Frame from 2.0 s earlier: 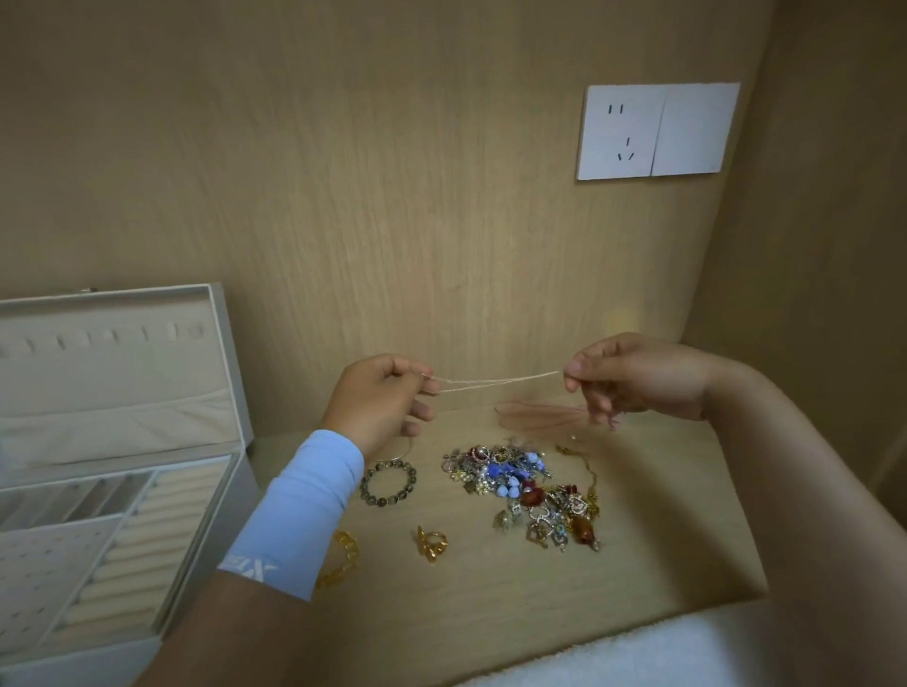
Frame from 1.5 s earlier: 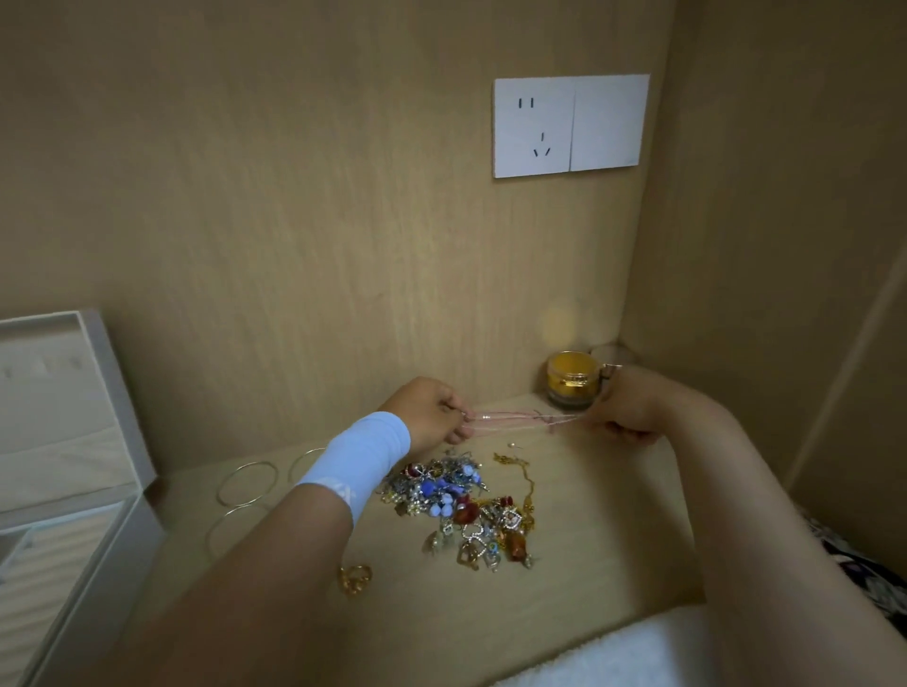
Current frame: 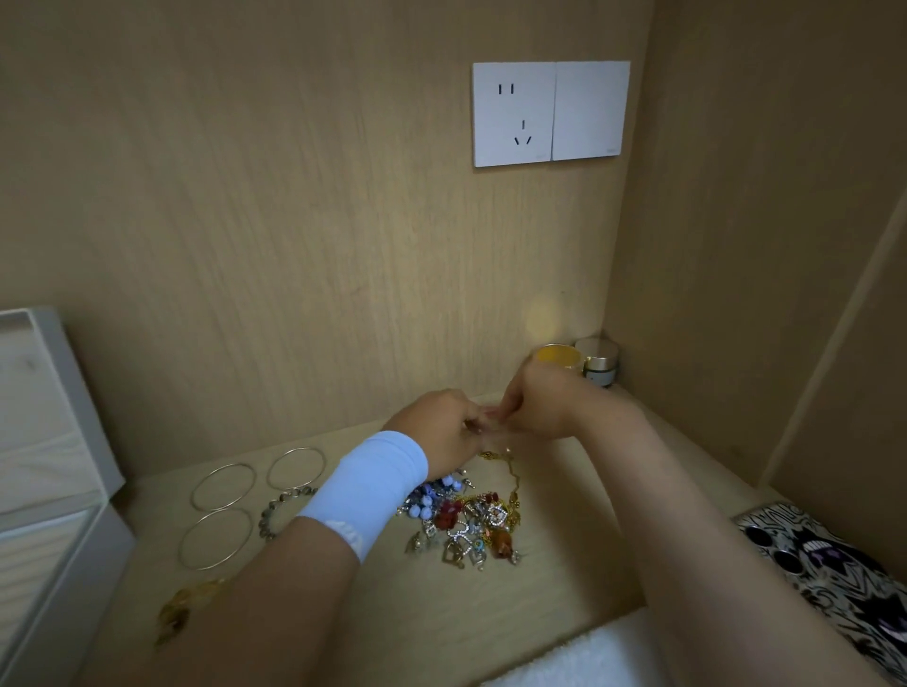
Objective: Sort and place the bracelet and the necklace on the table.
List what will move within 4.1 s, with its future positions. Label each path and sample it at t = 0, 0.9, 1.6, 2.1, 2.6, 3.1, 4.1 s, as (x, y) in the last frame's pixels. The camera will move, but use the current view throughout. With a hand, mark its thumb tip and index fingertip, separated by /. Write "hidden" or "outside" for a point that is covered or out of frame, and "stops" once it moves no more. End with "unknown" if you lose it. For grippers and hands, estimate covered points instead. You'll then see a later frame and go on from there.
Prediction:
gold chain necklace: (513, 475) (488, 486) (478, 488) (478, 488) (457, 465) (460, 380) (439, 384)
left hand: (482, 436)/(492, 428) (460, 467)/(468, 468) (454, 481)/(463, 476) (467, 465)/(467, 465) (457, 424)/(460, 441) (432, 371)/(442, 395) (377, 355)/(377, 362)
right hand: (506, 424)/(500, 423) (505, 490)/(501, 481) (492, 469)/(497, 464) (491, 483)/(486, 484) (468, 458)/(470, 471) (489, 357)/(484, 377) (508, 410)/(505, 413)

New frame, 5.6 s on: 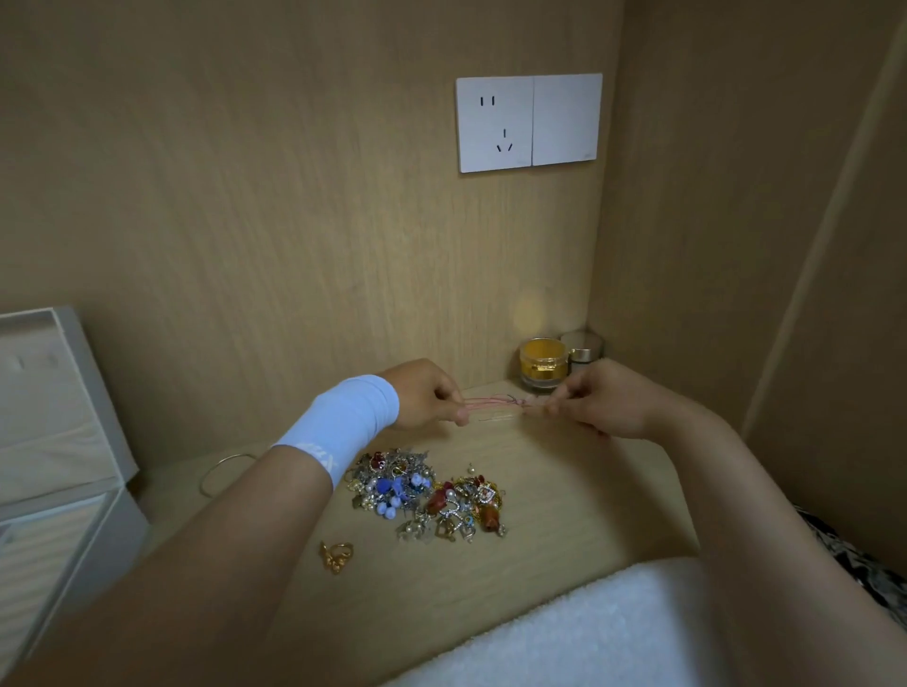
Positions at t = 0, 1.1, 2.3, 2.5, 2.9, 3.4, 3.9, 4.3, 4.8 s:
gold chain necklace: (505, 415) (542, 442) stops
beaded silver ring: hidden hidden (338, 443) (325, 447) (258, 548) (257, 594) stops
gold ring with red accent: hidden hidden hidden (397, 463) (400, 460) (404, 457) (370, 445) (352, 447) (333, 516)
left hand: (470, 415)/(467, 423) (394, 421)/(405, 421) (370, 433)/(374, 423) (353, 440)/(368, 436) (302, 514)/(315, 514) (299, 525)/(327, 535) (348, 490)/(351, 462) (343, 458)/(342, 463) (330, 511)/(325, 518)
right hand: (548, 406)/(551, 420) (484, 416)/(472, 417) (403, 428)/(403, 434) (421, 456)/(416, 455) (404, 466)/(400, 467) (419, 457)/(411, 460) (377, 445)/(378, 449) (364, 457)/(358, 457) (379, 473)/(376, 475)

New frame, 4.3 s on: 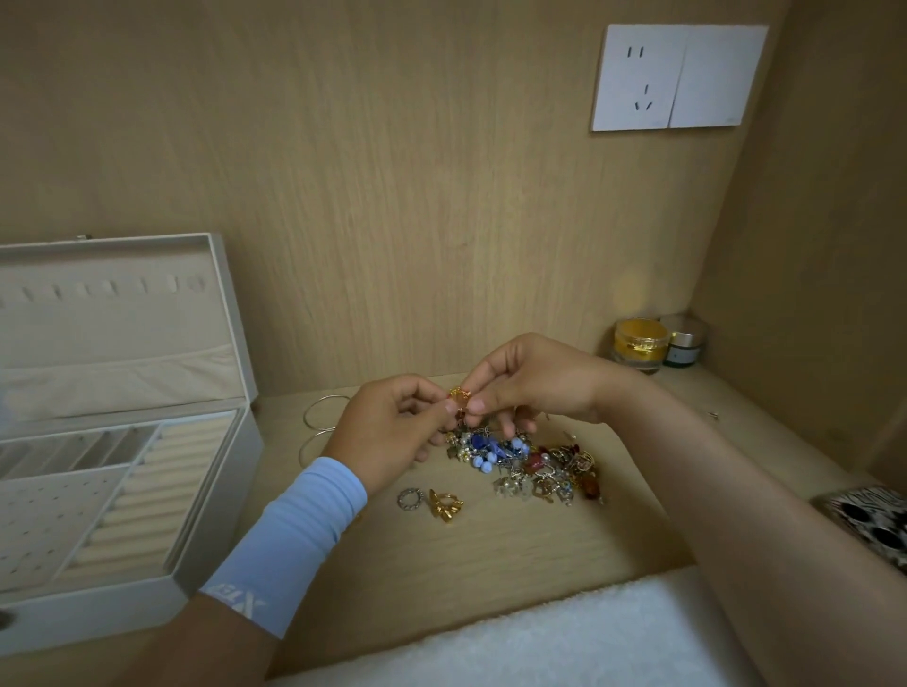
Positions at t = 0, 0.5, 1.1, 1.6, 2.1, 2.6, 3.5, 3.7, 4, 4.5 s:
gold ring with red accent: (459, 398) (433, 461) (446, 496) stops
small textured silver ring: hidden hidden hidden (465, 415) (438, 372) (411, 434) (414, 502) stops
left hand: (452, 407)/(451, 411) (432, 456)/(428, 462) (451, 493)/(444, 485) (455, 408)/(465, 403) (443, 368)/(436, 360) (413, 426)/(420, 428) (442, 409)/(453, 420) (462, 412)/(471, 419) (473, 416)/(480, 414) (460, 393)/(466, 400)
right hand: (473, 409)/(464, 408) (478, 428)/(475, 429) (475, 422)/(461, 408) (475, 414)/(467, 411) (451, 367)/(451, 372) (462, 400)/(453, 403) (465, 409)/(470, 408) (476, 403)/(489, 415) (503, 402)/(504, 406) (471, 389)/(469, 392)

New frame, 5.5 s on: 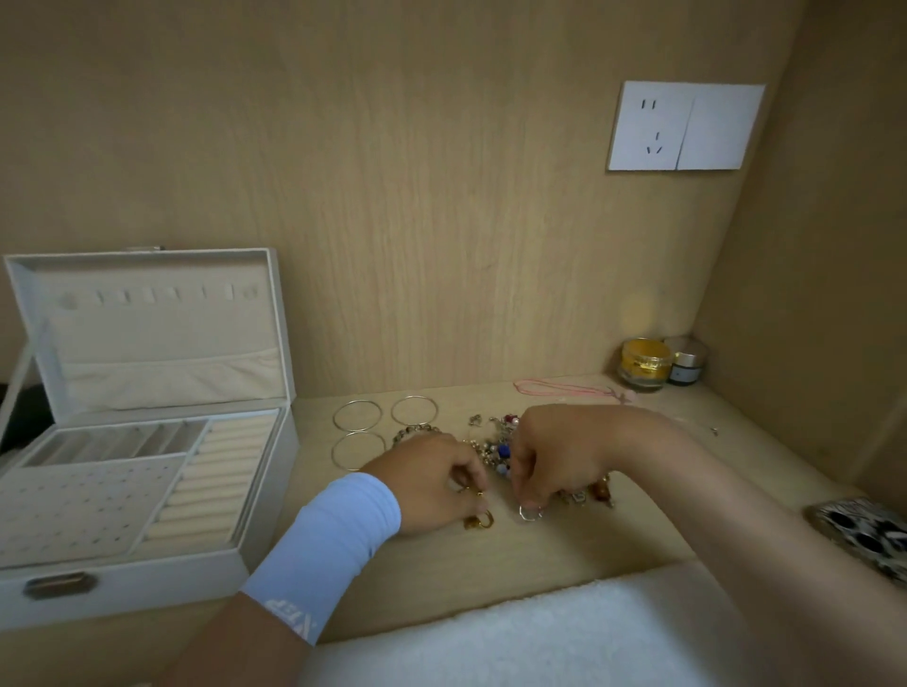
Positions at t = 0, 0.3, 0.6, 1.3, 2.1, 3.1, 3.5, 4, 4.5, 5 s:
thin silver band ring: (530, 511) (501, 540) stops
fine silver necklace with small pendant: hidden hidden hidden hidden (531, 409) (509, 393) (482, 388) (519, 332) (648, 396) (674, 446)
left hand: (488, 504)/(489, 487) (469, 517)/(478, 492) (471, 448)/(481, 448) (481, 419)/(485, 419) (521, 403)/(532, 397) (506, 381)/(510, 389) (506, 328)/(518, 337) (481, 266)/(496, 267) (577, 376)/(576, 368) (596, 423)/(604, 435)
right hand: (520, 515)/(520, 504) (505, 509)/(493, 510) (555, 406)/(540, 410) (519, 414)/(516, 417) (536, 393)/(538, 404) (525, 402)/(504, 394) (536, 401)/(519, 400) (537, 354)/(530, 372) (698, 411)/(696, 426) (733, 466)/(732, 465)

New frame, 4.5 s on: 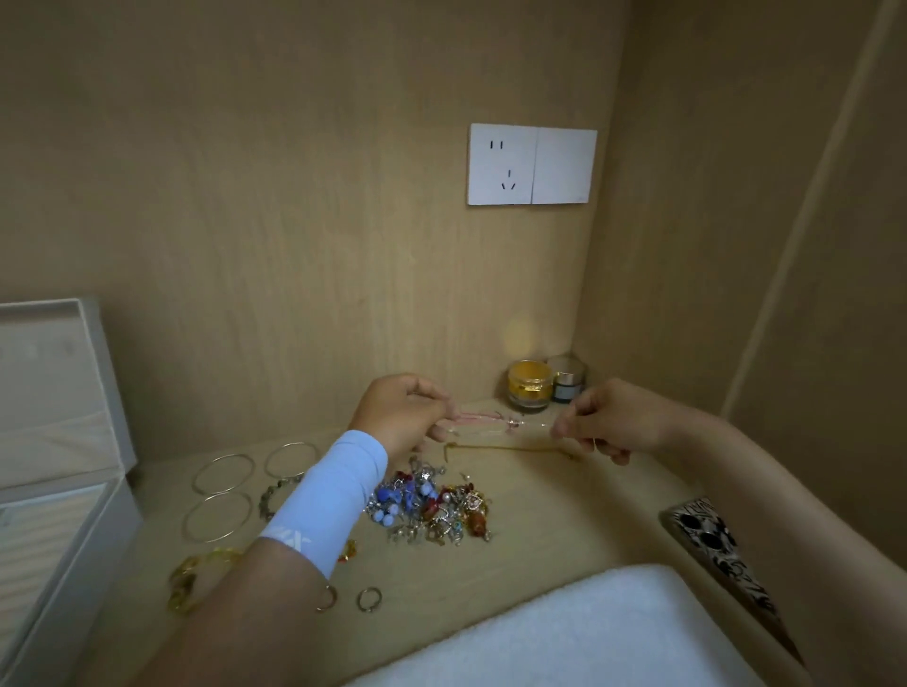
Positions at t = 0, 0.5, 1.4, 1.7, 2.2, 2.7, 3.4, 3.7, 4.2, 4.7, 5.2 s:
fine silver necklace with small pendant: (513, 424) (538, 469) hidden hidden (514, 465) stops
silver chain necklace with charms: hidden hidden hidden (421, 471) (403, 448) (412, 451) (383, 448) (372, 412) (344, 426) (384, 457) (353, 457)
left hand: (449, 409)/(448, 401) (479, 451)/(487, 463) (394, 495)/(404, 479) (382, 453)/(392, 446) (401, 446)/(412, 443) (418, 460)/(421, 458) (382, 420)/(395, 410) (375, 395)/(385, 376) (342, 418)/(360, 387) (375, 424)/(395, 396) (368, 425)/(367, 436)
right hand: (565, 431)/(565, 446) (605, 480)/(604, 478) (454, 491)/(435, 500) (421, 447)/(418, 445) (408, 433)/(406, 438) (415, 427)/(412, 434) (406, 485)/(406, 472) (380, 432)/(380, 437) (384, 391)/(378, 403) (359, 405)/(370, 426) (408, 468)/(394, 467)

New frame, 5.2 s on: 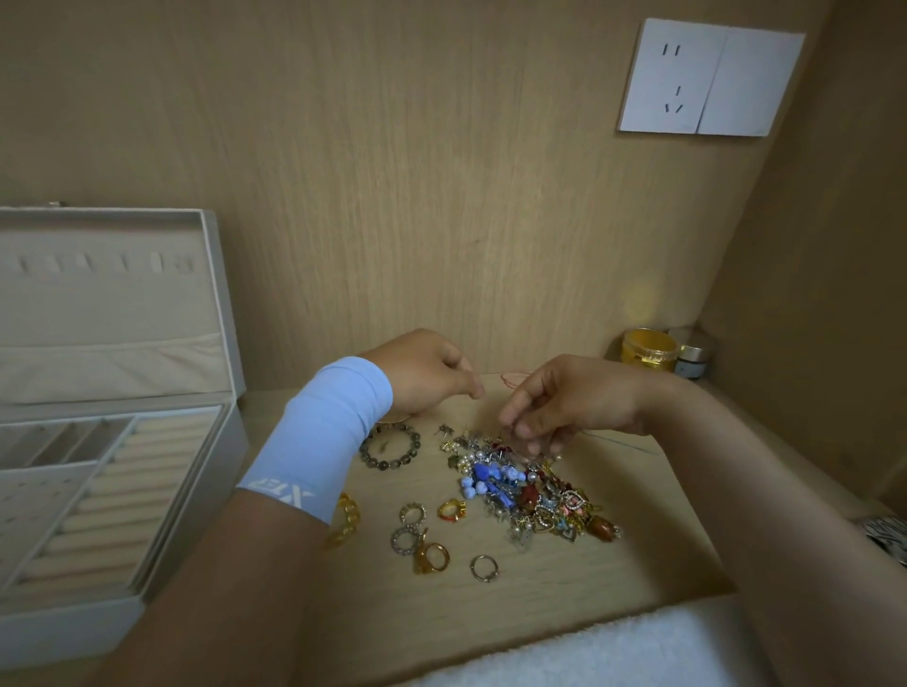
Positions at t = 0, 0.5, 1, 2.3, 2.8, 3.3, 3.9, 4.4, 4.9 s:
silver chain necklace with charms: (493, 414) (486, 396) (491, 379) (617, 369) (747, 470) (795, 496) stops
left hand: (485, 379)/(482, 392) (467, 367)/(471, 381) (461, 347)/(465, 359) (507, 361)/(517, 375) (589, 432)/(596, 437) (575, 427)/(589, 425) (478, 422)/(494, 411) (467, 428)/(475, 430) (468, 410)/(467, 414)
right hand: (521, 431)/(504, 428) (498, 430)/(485, 419) (503, 404)/(492, 402) (639, 356)/(637, 374) (745, 490)/(753, 494) (747, 462)/(731, 465) (535, 434)/(516, 428) (491, 416)/(476, 418) (489, 414)/(488, 423)

